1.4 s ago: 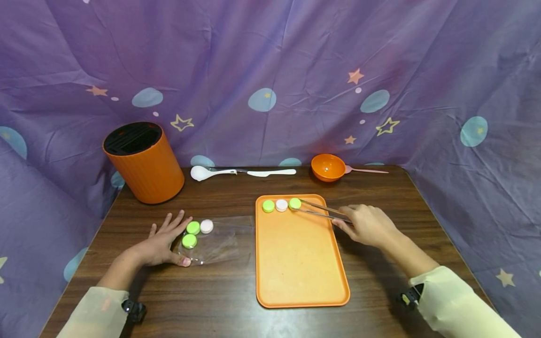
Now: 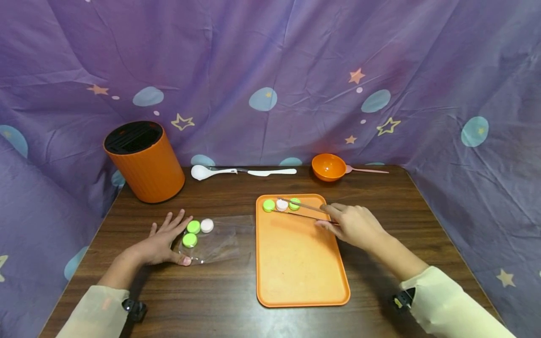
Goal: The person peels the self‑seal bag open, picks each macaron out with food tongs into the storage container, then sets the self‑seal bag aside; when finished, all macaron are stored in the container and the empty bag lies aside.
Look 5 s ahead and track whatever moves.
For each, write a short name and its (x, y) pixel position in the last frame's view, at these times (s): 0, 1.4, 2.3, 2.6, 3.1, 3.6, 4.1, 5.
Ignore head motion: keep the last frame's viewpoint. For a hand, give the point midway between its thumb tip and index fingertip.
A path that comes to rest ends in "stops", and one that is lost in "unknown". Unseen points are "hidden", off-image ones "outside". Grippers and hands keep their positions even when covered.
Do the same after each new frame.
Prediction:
metal food tongs: (304, 211) (246, 229) (234, 229) (233, 229) (238, 229) (245, 232) (258, 231) (282, 225)
pale pink macaron: (207, 225) (207, 225) (207, 225) (206, 224) (210, 226) (217, 229) (230, 228) (254, 219)
right hand: (326, 216) (271, 230) (257, 229) (256, 230) (259, 229) (268, 232) (281, 232) (305, 227)

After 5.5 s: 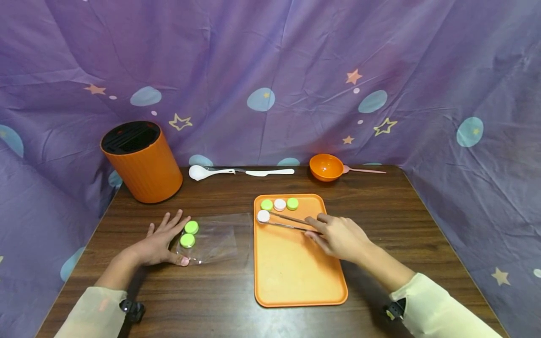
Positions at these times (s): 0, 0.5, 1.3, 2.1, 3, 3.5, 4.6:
metal food tongs: (292, 223) (295, 223) (296, 224) (285, 225) (259, 236) (241, 237) (221, 239)
right hand: (312, 226) (314, 228) (314, 229) (306, 229) (281, 236) (266, 238) (249, 240)

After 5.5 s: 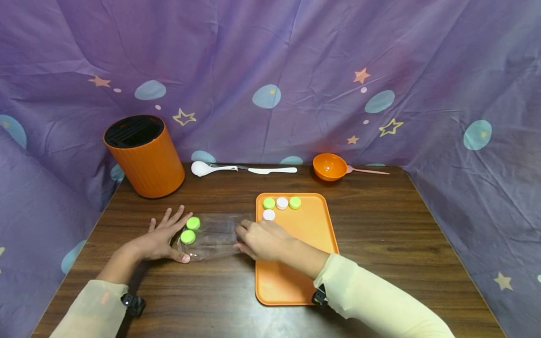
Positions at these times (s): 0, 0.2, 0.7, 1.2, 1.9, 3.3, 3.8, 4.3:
metal food tongs: (220, 238) (218, 239) (219, 239) (223, 237) (239, 234) (284, 230) (295, 227) (308, 224)
green macaron: (188, 237) (188, 236) (189, 238) (192, 236) (207, 232) (252, 227) (263, 223) (278, 216)
right hand: (248, 239) (247, 239) (248, 240) (249, 238) (266, 236) (308, 233) (319, 232) (332, 230)

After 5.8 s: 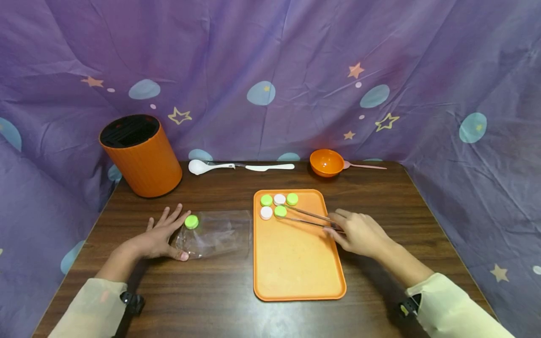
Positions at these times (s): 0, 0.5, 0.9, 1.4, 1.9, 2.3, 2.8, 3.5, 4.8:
metal food tongs: (309, 218) (300, 217) (285, 223) (270, 227) (262, 231) (249, 231) (231, 228) (222, 225) (236, 226)
green macaron: (191, 222) (191, 222) (191, 222) (191, 222) (191, 222) (191, 222) (191, 222) (192, 220) (207, 223)
right hand: (331, 224) (324, 224) (311, 228) (297, 231) (288, 233) (274, 232) (256, 229) (247, 227) (262, 231)

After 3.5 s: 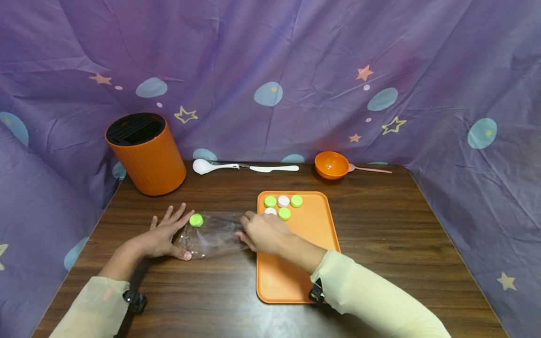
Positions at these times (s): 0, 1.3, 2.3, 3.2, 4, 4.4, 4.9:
metal food tongs: (226, 225) (240, 227) (269, 227) (301, 220) (325, 219) stops
green macaron: (196, 220) (211, 223) (240, 221) (270, 213) (296, 209) stops
right hand: (251, 228) (266, 232) (296, 233) (327, 228) (347, 227) stops

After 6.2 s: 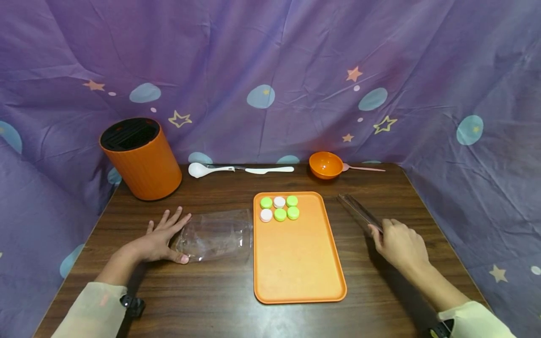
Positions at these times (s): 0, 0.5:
metal food tongs: (360, 215) (376, 216)
right hand: (384, 229) (398, 233)

